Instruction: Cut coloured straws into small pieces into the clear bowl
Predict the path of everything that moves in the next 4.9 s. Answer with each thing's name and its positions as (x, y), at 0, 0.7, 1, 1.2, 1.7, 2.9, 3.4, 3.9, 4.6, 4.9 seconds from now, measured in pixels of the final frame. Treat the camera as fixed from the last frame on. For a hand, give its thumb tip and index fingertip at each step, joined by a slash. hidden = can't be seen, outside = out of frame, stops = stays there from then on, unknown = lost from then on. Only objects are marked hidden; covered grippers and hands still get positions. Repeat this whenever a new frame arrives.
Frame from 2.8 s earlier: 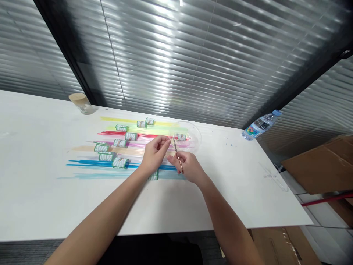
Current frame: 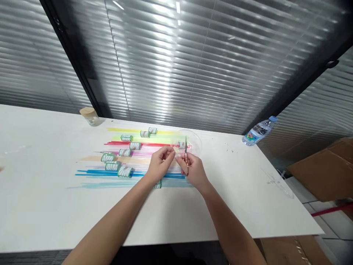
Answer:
rose-gold scissors: (186, 155) (185, 157) (189, 154) (197, 148) (207, 146) (205, 145) (204, 145) (203, 144) (200, 143) (199, 143)
clear plastic bowl: (186, 145) (186, 145) (186, 145) (186, 145) (188, 148) (163, 148) (168, 164) stops
left hand: (176, 153)/(174, 157) (177, 156)/(175, 160) (175, 153)/(171, 157) (172, 149)/(166, 149) (172, 150)/(168, 146) (147, 137)/(141, 141) (155, 140)/(153, 145) (161, 144)/(162, 136) (163, 146)/(163, 139) (164, 145)/(162, 138)
right hand: (176, 158)/(181, 164) (178, 158)/(177, 160) (183, 154)/(182, 156) (190, 149)/(190, 152) (199, 144)/(199, 148) (198, 144)/(198, 148) (198, 145)/(198, 149) (197, 144)/(196, 148) stops

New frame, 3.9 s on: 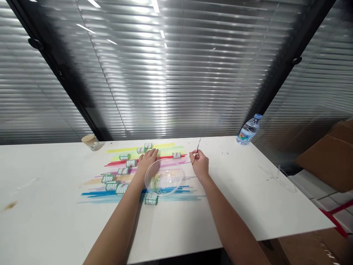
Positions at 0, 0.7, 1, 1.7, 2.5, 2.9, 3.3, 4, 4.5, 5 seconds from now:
rose-gold scissors: (197, 152) (194, 151) (193, 151) (193, 151) (192, 152) (193, 152) (196, 151) (198, 151) (197, 151) (206, 150)
left hand: (158, 158)/(159, 150) (160, 160)/(160, 152) (161, 159)/(159, 152) (160, 157)/(159, 153) (158, 156)/(160, 154) (159, 156)/(161, 152) (160, 158)/(164, 153) stops
right hand: (191, 153)/(192, 156) (189, 153)/(190, 157) (188, 153)/(189, 157) (188, 154)/(189, 158) (187, 154)/(188, 158) (187, 153)/(188, 154) (188, 151)/(188, 154) (190, 150)/(190, 155) (189, 150)/(191, 156) (199, 145)/(200, 152)

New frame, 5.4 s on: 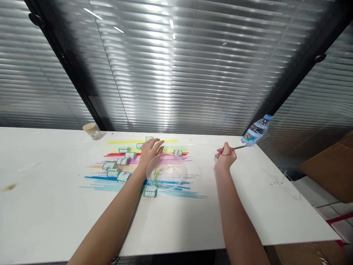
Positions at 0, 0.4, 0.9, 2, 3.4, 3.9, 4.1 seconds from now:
rose-gold scissors: (232, 149) (235, 150) (232, 150) (206, 151) (177, 165) stops
clear plastic bowl: (167, 172) (165, 175) (176, 154) stops
long clear straw: (190, 144) (187, 136) (186, 134) (148, 151) (96, 165) (97, 163) (98, 162)
left hand: (162, 147)/(163, 142) (154, 146)/(159, 150) (163, 151)/(163, 145) (169, 154)/(170, 151) (170, 153)/(165, 165) stops
right hand: (226, 142)/(224, 149) (229, 144)/(229, 150) (226, 144)/(225, 149) (196, 147)/(196, 154) (166, 169)/(174, 177) (167, 168)/(177, 175) (167, 168)/(177, 175)

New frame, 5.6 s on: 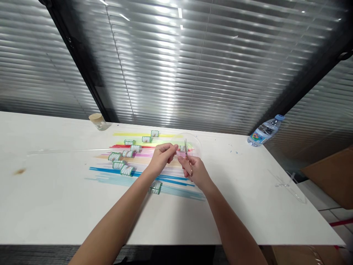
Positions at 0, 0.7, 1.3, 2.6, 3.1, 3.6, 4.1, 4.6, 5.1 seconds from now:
long clear straw: (104, 149) (113, 143) (116, 143) (118, 144) (115, 142) (112, 142) (108, 142) (104, 147) (104, 145)
right hand: (178, 157)/(185, 169) (180, 155)/(186, 168) (177, 157)/(185, 170) (177, 157)/(185, 169) (177, 158)/(183, 170) (176, 158)/(184, 170) (176, 158)/(183, 170) (176, 159)/(182, 171) (176, 159)/(178, 170)

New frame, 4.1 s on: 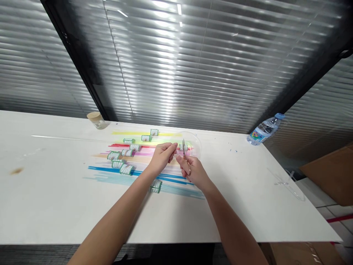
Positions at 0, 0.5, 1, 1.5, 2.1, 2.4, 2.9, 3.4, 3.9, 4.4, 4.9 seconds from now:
rose-gold scissors: (185, 157) (184, 158) (184, 159) (184, 158) (184, 158) (184, 158) (184, 158) (192, 153) (193, 150) (202, 148) (191, 155)
long clear straw: (107, 141) (103, 146) (103, 144) (102, 146) (102, 145) (101, 144) (102, 142) (111, 140) (124, 139) (151, 132) (141, 139)
left hand: (178, 143)/(172, 155) (178, 142)/(172, 155) (182, 146)/(175, 158) (181, 146)/(175, 157) (182, 146)/(175, 158) (181, 146)/(175, 158) (180, 145)/(174, 157) (183, 149)/(176, 159) (183, 149)/(174, 160) (168, 135)/(169, 151) (163, 132)/(161, 148)
right hand: (176, 157)/(183, 169) (176, 158)/(181, 170) (175, 158)/(177, 168) (175, 157)/(178, 168) (175, 157)/(181, 169) (175, 158)/(180, 169) (175, 157)/(182, 170) (181, 153)/(183, 160) (182, 154)/(183, 156) (189, 149)/(190, 153) (179, 156)/(184, 164)

